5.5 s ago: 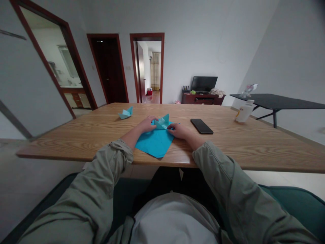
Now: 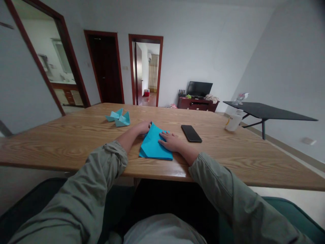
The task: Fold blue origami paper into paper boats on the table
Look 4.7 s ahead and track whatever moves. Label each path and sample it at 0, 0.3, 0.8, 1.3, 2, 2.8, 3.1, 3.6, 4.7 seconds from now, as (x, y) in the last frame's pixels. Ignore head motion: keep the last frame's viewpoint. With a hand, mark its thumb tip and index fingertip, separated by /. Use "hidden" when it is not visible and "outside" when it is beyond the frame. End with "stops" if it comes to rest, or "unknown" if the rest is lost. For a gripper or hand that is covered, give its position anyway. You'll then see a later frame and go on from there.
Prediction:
blue origami paper sheet: (155, 145) (160, 142) (162, 142) (158, 142) (160, 138) (163, 132) (164, 133) (162, 130) (162, 131)
left hand: (154, 127)/(153, 124) (155, 127)/(155, 121) (162, 137)/(160, 130) (157, 137)/(154, 127) (157, 131)/(153, 126) (153, 123)/(153, 120) (156, 130)/(151, 117) (156, 126)/(149, 115) (155, 135)/(149, 136)
right hand: (159, 141)/(160, 133) (162, 138)/(163, 131) (167, 136)/(167, 131) (161, 138)/(162, 131) (168, 131)/(166, 131) unknown

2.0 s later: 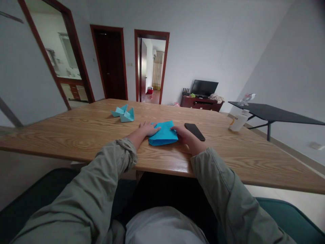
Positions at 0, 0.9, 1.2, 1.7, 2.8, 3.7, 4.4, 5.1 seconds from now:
blue origami paper sheet: (164, 134) (167, 129) (168, 129) (166, 127) (166, 127) (166, 133) (163, 132) (160, 131)
left hand: (161, 128)/(157, 123) (157, 119)/(157, 117) (160, 126)/(155, 113) (160, 123)/(153, 111) (159, 131)/(153, 132) (167, 132)/(165, 127) (162, 130)/(156, 124) (151, 129)/(153, 126)

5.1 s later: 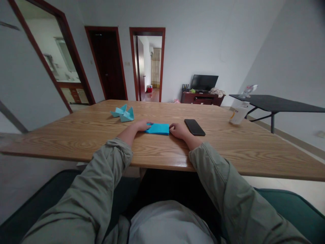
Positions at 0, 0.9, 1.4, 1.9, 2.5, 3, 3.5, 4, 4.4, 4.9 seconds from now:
blue origami paper sheet: (159, 129) (159, 129) (162, 129) (164, 115) (163, 116) (163, 128) stops
left hand: (150, 127)/(153, 124) (151, 127)/(153, 123) (163, 128)/(163, 125) (154, 109)/(155, 112) (151, 110)/(152, 112) (154, 123)/(154, 119) (154, 126)/(159, 122) (160, 134)/(162, 129) (161, 134)/(164, 132) (161, 136)/(163, 131)

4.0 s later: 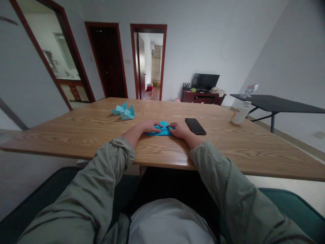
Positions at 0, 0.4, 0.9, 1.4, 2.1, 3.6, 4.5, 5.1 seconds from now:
left hand: (160, 132)/(163, 127) (161, 133)/(164, 130) (161, 134)/(164, 130) (155, 128)/(159, 126) (152, 130)/(154, 124) (153, 127)/(150, 124) (155, 126)/(154, 122) (156, 127)/(157, 126)
right hand: (170, 130)/(166, 127) (168, 132)/(164, 129) (166, 135)/(164, 129) (171, 128)/(170, 129) (175, 128)/(172, 124) stops

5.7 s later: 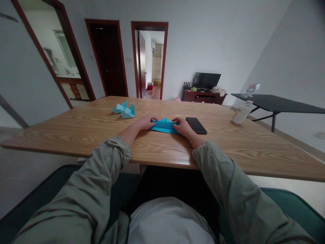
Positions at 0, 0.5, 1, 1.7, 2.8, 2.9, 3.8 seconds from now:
left hand: (155, 124)/(157, 121) (153, 124)/(156, 121) (152, 122)/(155, 119) (165, 126)/(168, 124) (166, 128)/(165, 128) (167, 128)/(166, 128) (166, 124)/(169, 122)

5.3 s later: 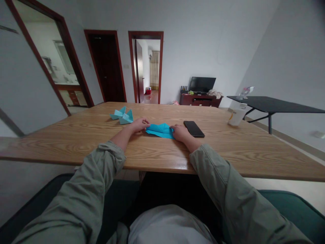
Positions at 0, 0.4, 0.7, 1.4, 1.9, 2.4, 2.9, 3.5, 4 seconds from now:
left hand: (151, 126)/(149, 125) (152, 130)/(149, 125) (149, 126)/(147, 124) (152, 129)/(150, 125) (151, 126)/(148, 125) (153, 129)/(149, 129) (149, 130)/(151, 129) (167, 138)/(164, 131) (164, 139)/(158, 129)
right hand: (174, 132)/(170, 128) (174, 132)/(170, 128) (174, 132)/(170, 128) (174, 132)/(170, 128) (174, 132)/(170, 129) (174, 132)/(170, 128) (173, 132)/(170, 128) (171, 131)/(169, 128) (162, 135)/(168, 129)

